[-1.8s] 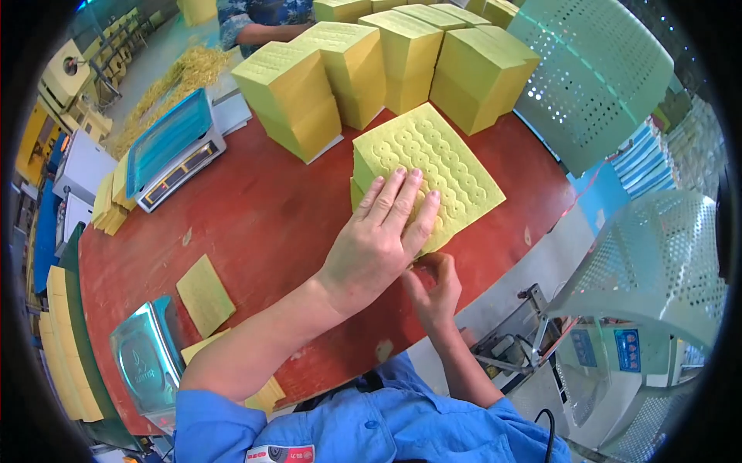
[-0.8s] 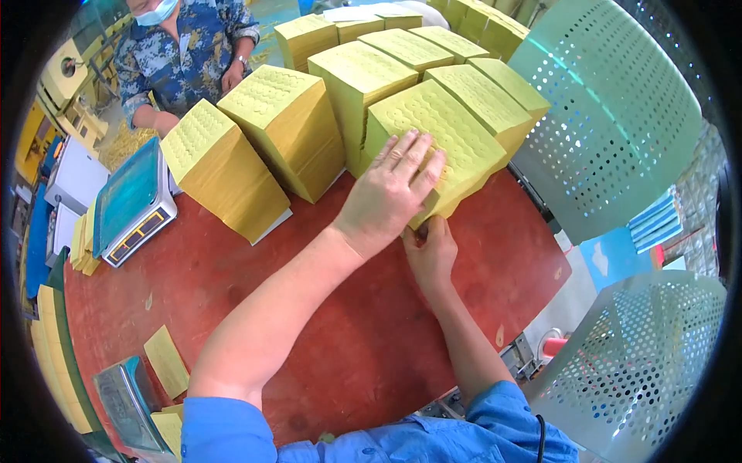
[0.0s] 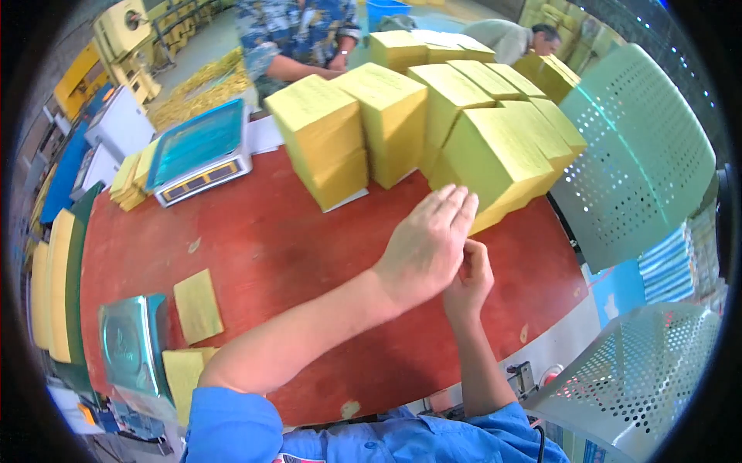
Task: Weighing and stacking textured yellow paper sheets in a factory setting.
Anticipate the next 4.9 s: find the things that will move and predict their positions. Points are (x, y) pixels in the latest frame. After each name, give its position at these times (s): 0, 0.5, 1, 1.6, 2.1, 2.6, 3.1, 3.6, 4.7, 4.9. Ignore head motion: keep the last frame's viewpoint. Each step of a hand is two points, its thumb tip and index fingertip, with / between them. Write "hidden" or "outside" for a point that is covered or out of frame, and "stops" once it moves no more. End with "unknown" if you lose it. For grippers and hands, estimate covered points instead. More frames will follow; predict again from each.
left hand: (455, 238)/(469, 194) (155, 430)/(118, 410) unknown
right hand: (447, 256)/(454, 245) (188, 405)/(177, 398) (103, 429)/(95, 423) (87, 412)/(82, 408) (91, 411)/(85, 410) (97, 415)/(88, 413) stops

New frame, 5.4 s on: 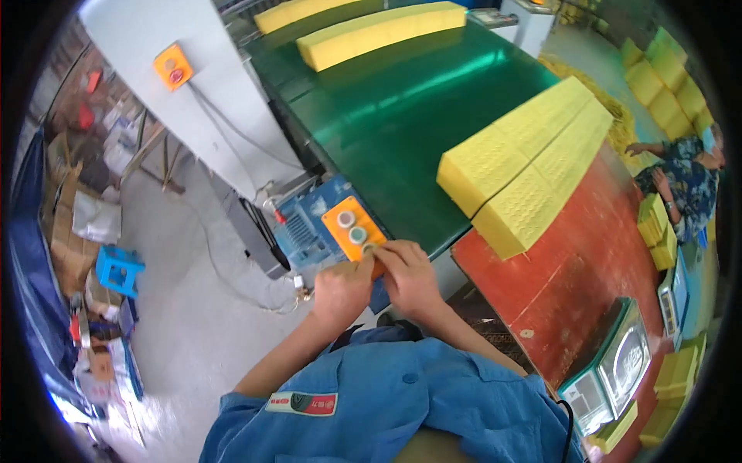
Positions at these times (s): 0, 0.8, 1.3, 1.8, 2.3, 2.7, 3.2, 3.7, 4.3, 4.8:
left hand: (368, 273)/(368, 256) (362, 275)/(364, 260) (360, 273)/(361, 258) (363, 271)/(361, 256) (367, 270)/(366, 255) (359, 268)/(365, 253) (363, 272)/(369, 257) (360, 268)/(365, 252) (386, 269)/(395, 257) (540, 269)/(559, 257)
right hand: (387, 274)/(376, 250) (386, 275)/(374, 251) (385, 275)/(374, 251) (382, 270)/(372, 246) (387, 272)/(379, 250) (377, 270)/(375, 249) (380, 273)/(379, 250) (374, 271)/(375, 249) (399, 281)/(405, 257) (546, 311)/(569, 292)

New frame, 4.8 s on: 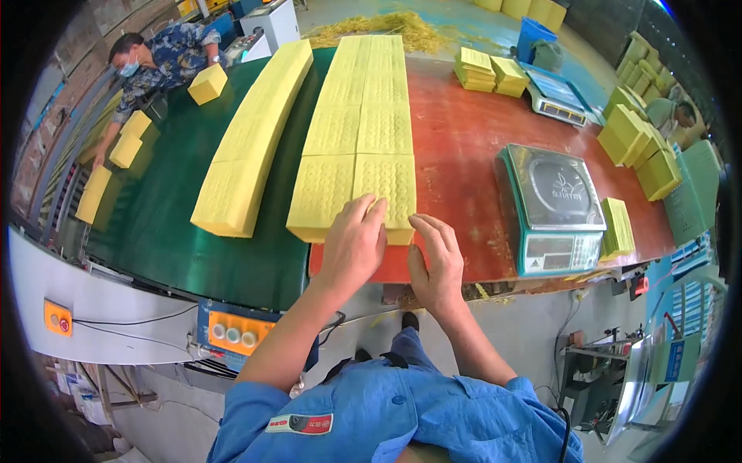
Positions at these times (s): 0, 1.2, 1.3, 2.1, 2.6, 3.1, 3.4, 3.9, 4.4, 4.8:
block of embossed yellow paper: (385, 197) (442, 274) (441, 272) (508, 247) (580, 189) (570, 188) (580, 176) stops
block of embossed yellow paper: (385, 130) (385, 130) (385, 130) (385, 130) (385, 130) (385, 130) (385, 130) (389, 136) (406, 157) (470, 235)
left hand: (379, 227)/(383, 202) (453, 276)/(460, 243) (452, 277)/(460, 243) (491, 238)/(488, 209) (572, 182)/(570, 180) (548, 183)/(543, 175) (470, 151)/(466, 143) (371, 139)/(364, 129) (396, 170)/(388, 153) (457, 260)/(453, 237)
right hand: (417, 250)/(416, 220) (461, 303)/(477, 280) (460, 305)/(475, 284) (558, 279)/(545, 266) (616, 198)/(618, 185) (594, 193)/(592, 177) (575, 186)/(571, 164) (402, 140)/(399, 118) (398, 151)/(395, 135) (463, 239)/(459, 216)

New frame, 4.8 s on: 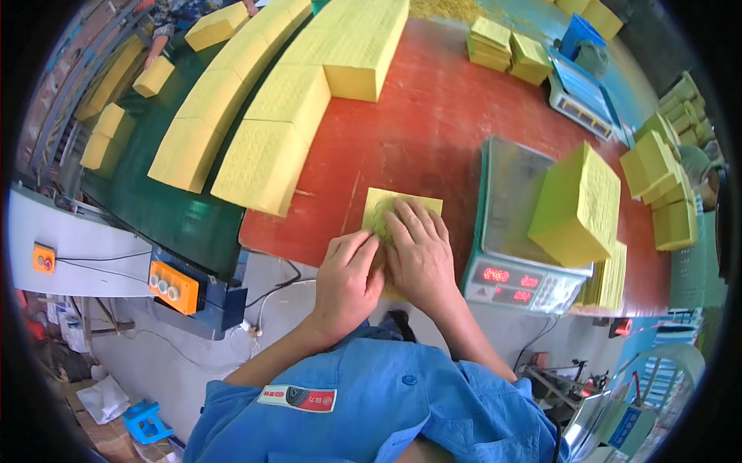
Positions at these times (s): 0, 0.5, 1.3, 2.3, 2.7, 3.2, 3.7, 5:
block of embossed yellow paper: (401, 237) (399, 261) (412, 309) (604, 224) (636, 186) (608, 180) (606, 178) (580, 153)
left hand: (377, 264)/(376, 236) (398, 270)/(392, 233) (407, 329)/(450, 264) (631, 235)/(606, 177) (662, 137)/(641, 144) (623, 127)/(610, 142) (627, 131)/(607, 140) (543, 228)/(544, 199)
right hand: (392, 241)/(393, 212) (435, 322)/(435, 309) (450, 353)/(438, 307) (617, 286)/(616, 250) (652, 229)/(642, 205) (631, 214)/(619, 199) (626, 213)/(613, 200) (615, 272)/(606, 242)

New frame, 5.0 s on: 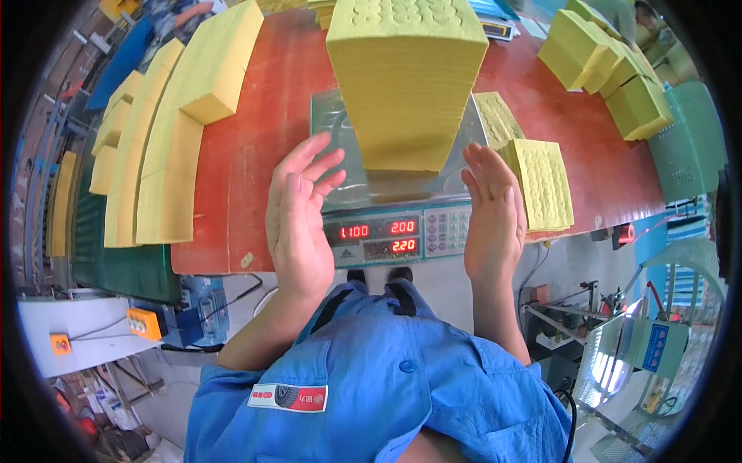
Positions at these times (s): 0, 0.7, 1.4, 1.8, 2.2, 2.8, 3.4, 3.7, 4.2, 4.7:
thin bunch of embossed yellow sheets: hidden hidden (415, 1) outside outside (521, 174) (539, 183) (539, 184) (546, 184) (546, 184)
left hand: (288, 176)/(317, 138) (291, 245)/(315, 209) (394, 53)/(405, 23) (382, 40)/(391, 30) (386, 58)/(400, 48) (456, 218)/(457, 193) (517, 211)/(509, 225) (513, 210)/(504, 219) (519, 236)/(512, 239) (462, 241)/(456, 246)
right hand: (508, 183)/(486, 147) (498, 212)/(469, 187) (487, 229)/(454, 206) (467, 218)/(441, 198) (493, 219)/(456, 189) (545, 236)/(551, 198) (559, 212)/(556, 194) (559, 212)/(562, 191) (564, 215)/(565, 200) (516, 208)/(516, 185)

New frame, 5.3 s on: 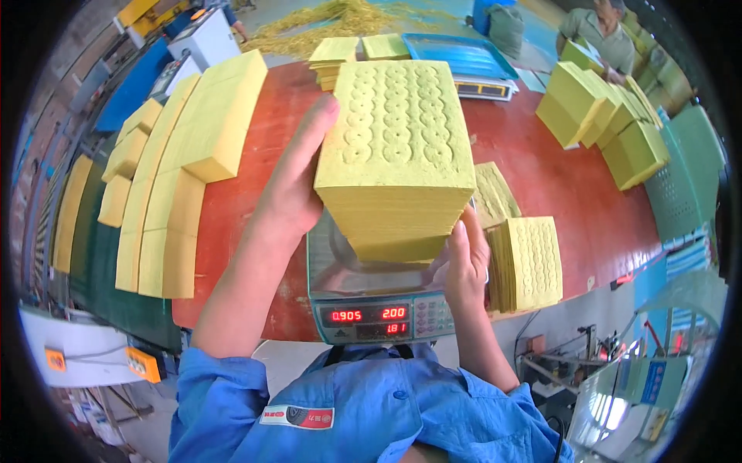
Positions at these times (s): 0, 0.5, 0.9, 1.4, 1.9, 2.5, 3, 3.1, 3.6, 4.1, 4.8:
block of embossed yellow paper: (398, 241) (421, 264) (440, 284) (465, 309) (613, 292) (613, 249) (623, 224) (625, 219) (631, 196) (631, 189) (638, 162)
block of embossed yellow paper: (395, 156) (398, 219) (394, 214) (435, 249) (620, 226) (625, 201) (633, 196) (635, 190) (636, 161) (634, 153) (650, 151)
left hand: (326, 104)/(355, 99) (320, 188)/(363, 178) (344, 175)/(368, 177) (344, 202)/(389, 203) (626, 212)/(601, 201) (635, 197)/(619, 179) (626, 235)/(639, 225) (630, 226)/(642, 219) (627, 195)/(649, 178) (628, 184)/(647, 166) (636, 191)/(644, 170)
right hand: (457, 222)/(452, 196) (452, 300)/(450, 262) (426, 317)/(428, 299) (467, 324)/(447, 306) (610, 277)/(597, 264) (615, 247)/(609, 242) (589, 259)/(592, 249) (592, 254)/(595, 244) (603, 216)/(604, 208) (604, 205)/(603, 200) (622, 205)/(620, 196)

